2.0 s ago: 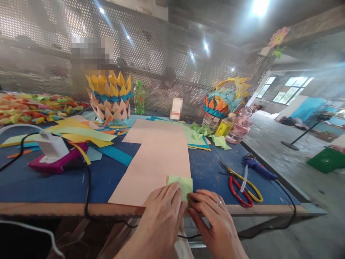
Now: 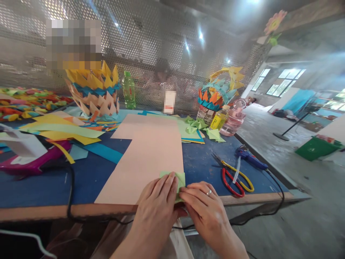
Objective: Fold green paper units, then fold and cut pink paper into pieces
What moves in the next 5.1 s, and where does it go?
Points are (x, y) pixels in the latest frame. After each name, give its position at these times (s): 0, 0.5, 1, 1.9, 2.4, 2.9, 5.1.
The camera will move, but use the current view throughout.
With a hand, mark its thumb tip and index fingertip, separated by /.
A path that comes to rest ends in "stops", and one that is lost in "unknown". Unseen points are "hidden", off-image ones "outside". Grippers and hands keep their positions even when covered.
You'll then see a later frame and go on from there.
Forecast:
light green paper square: (172, 187) (166, 196) (163, 200) (154, 203) (160, 205) (164, 220) (178, 167)
pink paper sheet: (146, 169) (150, 170) (153, 168) (155, 171) (144, 173) (137, 186) (149, 160)
scissors with red and yellow handles: (232, 175) (232, 175) (232, 175) (226, 178) (224, 176) stops
left hand: (176, 200)/(178, 181) (155, 203)/(174, 191) (155, 206)/(178, 196) (139, 213)/(170, 199) (151, 214)/(173, 198) (155, 228)/(172, 207) unknown
right hand: (187, 199)/(178, 196) (175, 216)/(164, 213) (215, 202)/(208, 195) (235, 186)/(228, 172) (189, 211)/(184, 198) (186, 210)/(173, 203) (183, 190)/(180, 191)

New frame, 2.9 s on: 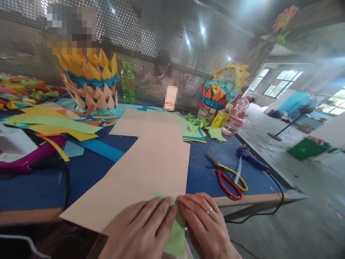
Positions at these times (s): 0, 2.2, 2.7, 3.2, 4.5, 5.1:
light green paper square: (168, 223) (181, 167) (181, 183) (179, 164) (188, 167) (187, 166)
pink paper sheet: (139, 187) (152, 162) (152, 164) (151, 162) (152, 161) (152, 165)
right hand: (191, 212)/(178, 205) (187, 191)/(183, 192) (188, 193)/(185, 195) (186, 189)/(189, 199) (188, 181)/(188, 190) (186, 182)/(189, 190)

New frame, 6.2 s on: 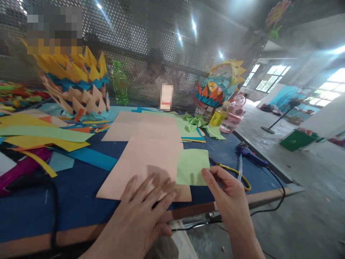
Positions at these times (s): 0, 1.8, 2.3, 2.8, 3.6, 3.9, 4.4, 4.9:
light green paper square: (193, 167) (176, 186) stops
right hand: (203, 172)/(202, 181) (194, 190)/(195, 174) (193, 190)/(195, 174) (193, 192)/(194, 175) (196, 192)/(196, 177) (195, 193)/(196, 177) (194, 194)/(194, 177) (190, 186)/(194, 170)

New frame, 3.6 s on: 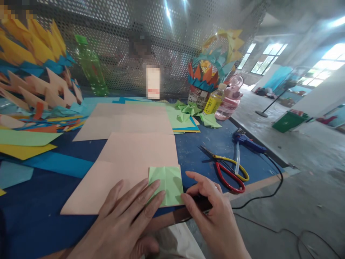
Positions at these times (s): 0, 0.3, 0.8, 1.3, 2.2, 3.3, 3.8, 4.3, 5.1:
left hand: (157, 237)/(165, 199) (156, 234)/(165, 198) (155, 244)/(164, 201) (157, 237)/(163, 196) (156, 232)/(164, 196) (156, 246)/(165, 199) (152, 219)/(164, 193) (152, 217)/(163, 194) (154, 225)/(164, 195)
right hand: (188, 193)/(188, 175) (188, 194)/(188, 175) (187, 195)/(186, 176) (181, 186)/(186, 167) (180, 183)/(185, 165) (174, 203)/(167, 198) (177, 198)/(170, 202) (176, 198)/(170, 204) (177, 202)/(170, 205)

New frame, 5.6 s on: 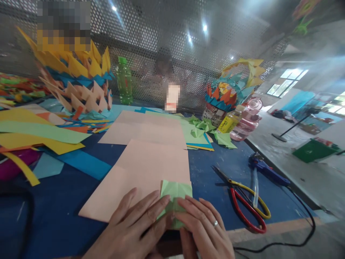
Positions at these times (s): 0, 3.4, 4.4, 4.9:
left hand: (163, 245)/(174, 214) (120, 254)/(136, 216) outside/(144, 222) outside/(144, 223)
right hand: (186, 225)/(177, 215) (167, 237)/(168, 201) (162, 238)/(168, 201) (165, 237)/(169, 199)

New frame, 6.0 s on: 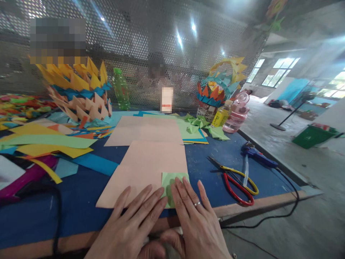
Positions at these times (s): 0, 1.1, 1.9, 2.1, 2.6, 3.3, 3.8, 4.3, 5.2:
light green paper square: (176, 190) (176, 190) (176, 190) (176, 190) (176, 190) (193, 185) (192, 183) (192, 183) (195, 174)
left hand: (161, 242)/(170, 203) (143, 246)/(148, 203) (148, 250)/(148, 203) (162, 247)/(163, 202) (109, 250)/(107, 204) (147, 243)/(145, 199) (145, 241)/(144, 200) (146, 243)/(144, 198) (112, 194)/(109, 172)
right hand: (162, 230)/(170, 188) (166, 236)/(167, 198) (159, 238)/(165, 196) (160, 234)/(165, 195) (159, 234)/(165, 194) (156, 242)/(170, 187) outside/(154, 206) outside/(179, 211) (211, 177)/(216, 155)

